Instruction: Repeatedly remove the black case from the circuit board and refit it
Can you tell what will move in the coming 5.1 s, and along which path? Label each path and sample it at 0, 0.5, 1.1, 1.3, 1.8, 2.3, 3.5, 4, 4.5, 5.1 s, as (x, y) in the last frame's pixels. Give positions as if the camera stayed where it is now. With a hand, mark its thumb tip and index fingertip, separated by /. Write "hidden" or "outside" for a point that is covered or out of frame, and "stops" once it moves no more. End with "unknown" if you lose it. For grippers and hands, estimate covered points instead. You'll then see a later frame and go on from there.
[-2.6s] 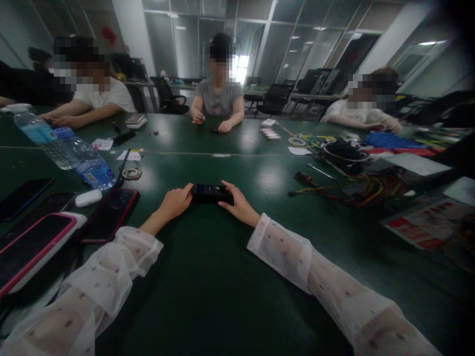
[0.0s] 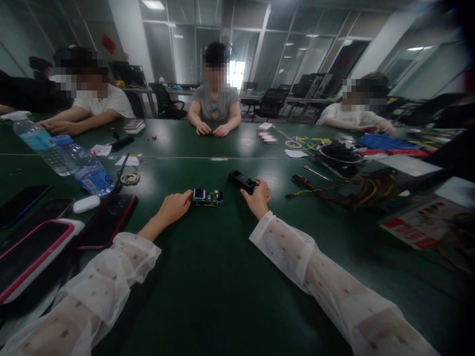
black plastic case: (243, 182) (244, 182) (235, 178) (221, 185) (215, 192) stops
left hand: (190, 198)/(192, 197) (189, 199)/(191, 197) (190, 199)/(192, 198) (189, 198)/(192, 196) (189, 197)/(192, 193) (187, 191)/(192, 184) (190, 197)/(193, 192) stops
right hand: (243, 189)/(255, 180) (242, 188)/(254, 182) (237, 187)/(247, 176) (228, 194)/(235, 180) (221, 202)/(224, 185) (220, 205)/(221, 187) stops

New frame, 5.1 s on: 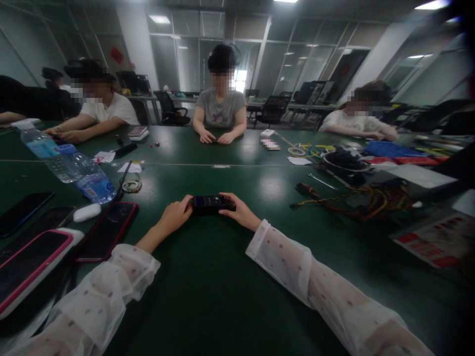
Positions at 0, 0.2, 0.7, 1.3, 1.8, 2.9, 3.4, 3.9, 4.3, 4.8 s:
black plastic case: (214, 204) (214, 205) (213, 205) (213, 205) (213, 205) (215, 204) (234, 185) (247, 189) stops
right hand: (221, 212)/(220, 195) (220, 212)/(220, 196) (221, 212)/(220, 197) (220, 212)/(220, 197) (221, 213)/(220, 197) (221, 211)/(222, 197) (236, 195)/(245, 184) (246, 194)/(257, 187) stops

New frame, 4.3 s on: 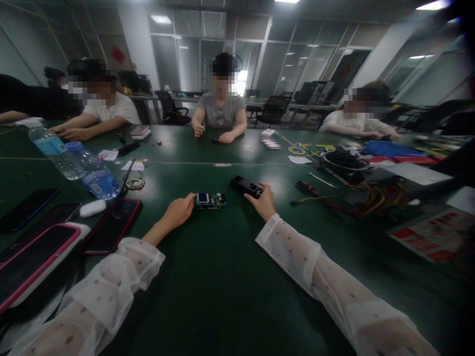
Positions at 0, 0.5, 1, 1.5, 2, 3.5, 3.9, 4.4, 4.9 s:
black plastic case: (246, 187) (246, 187) (230, 188) (220, 195) (218, 199) (215, 202) stops
right hand: (245, 194)/(258, 184) (247, 192)/(256, 185) (234, 197)/(243, 185) (226, 203)/(230, 188) (224, 206)/(226, 190) (222, 212)/(223, 195) (223, 212)/(224, 197) stops

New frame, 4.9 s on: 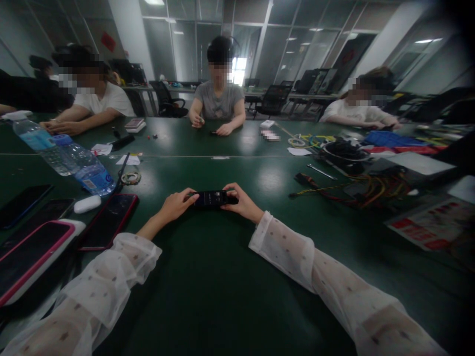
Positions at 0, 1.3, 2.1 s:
left hand: (198, 195)/(196, 194) (202, 205)/(199, 189) (204, 204)/(195, 196)

